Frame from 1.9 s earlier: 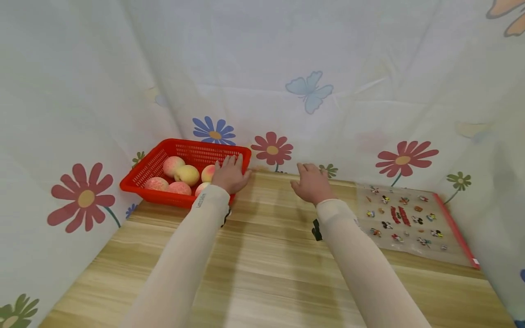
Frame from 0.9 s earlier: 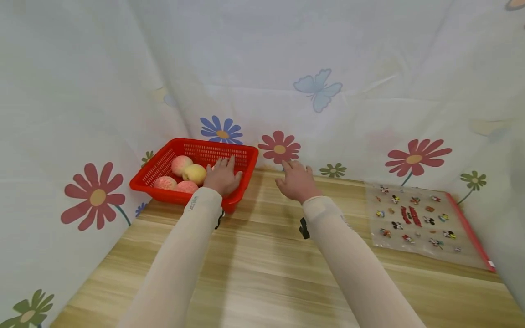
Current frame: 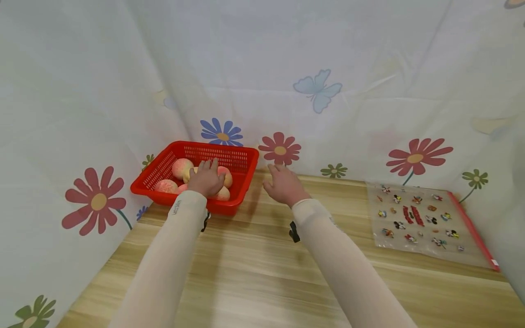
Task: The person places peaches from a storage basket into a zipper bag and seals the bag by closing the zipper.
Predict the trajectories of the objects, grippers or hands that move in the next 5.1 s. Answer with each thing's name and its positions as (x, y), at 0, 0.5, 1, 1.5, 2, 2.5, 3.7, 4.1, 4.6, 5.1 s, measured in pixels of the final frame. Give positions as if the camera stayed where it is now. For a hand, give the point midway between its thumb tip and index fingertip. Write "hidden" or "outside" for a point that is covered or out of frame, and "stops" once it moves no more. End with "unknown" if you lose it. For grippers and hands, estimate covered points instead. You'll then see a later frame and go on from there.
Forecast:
red plastic basket of peaches: (196, 175) (196, 175) (196, 175) (196, 175) (196, 175) (196, 175) (200, 175) (200, 175) (203, 175) (207, 176)
right hand: (261, 174) (258, 173) (256, 174) (247, 176) (245, 178) (240, 178) (236, 182) (239, 181) (240, 183) (245, 183)

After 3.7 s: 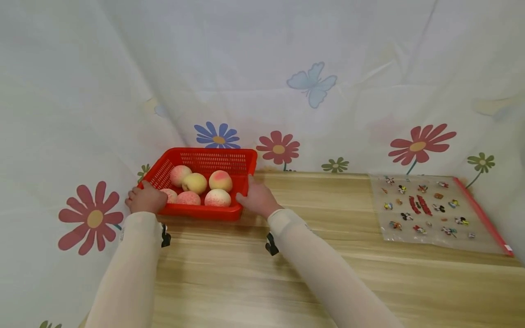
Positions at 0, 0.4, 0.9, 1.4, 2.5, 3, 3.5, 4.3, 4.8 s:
red plastic basket of peaches: (198, 181) (198, 182) (201, 181) (205, 182) (216, 183) (221, 184) (225, 185) (236, 185) (243, 185)
right hand: (235, 186) (238, 185) (240, 186) (245, 186) (257, 187) (263, 187) (269, 187) (281, 186) (288, 186)

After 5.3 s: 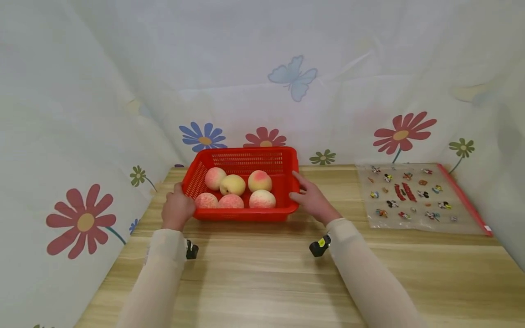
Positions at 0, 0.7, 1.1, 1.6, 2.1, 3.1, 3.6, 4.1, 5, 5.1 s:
red plastic basket of peaches: (240, 182) (248, 182) (252, 182) (257, 181) (259, 180) (270, 179) stops
left hand: (182, 189) (191, 190) (195, 189) (199, 189) (203, 187) (211, 185) stops
right hand: (285, 181) (294, 181) (299, 180) (303, 179) (306, 179) (316, 178) (319, 178) (321, 178) (334, 174) (336, 174)

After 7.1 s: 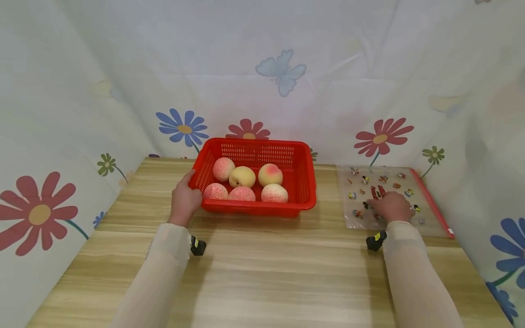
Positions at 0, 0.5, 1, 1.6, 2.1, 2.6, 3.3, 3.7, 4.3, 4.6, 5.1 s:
clear cartoon-print zipper bag: (388, 198) (387, 198) (387, 199) (386, 200) (384, 202) (383, 203) (383, 206) stops
right hand: (368, 202) (368, 204) (367, 207) (368, 208) (369, 210) stops

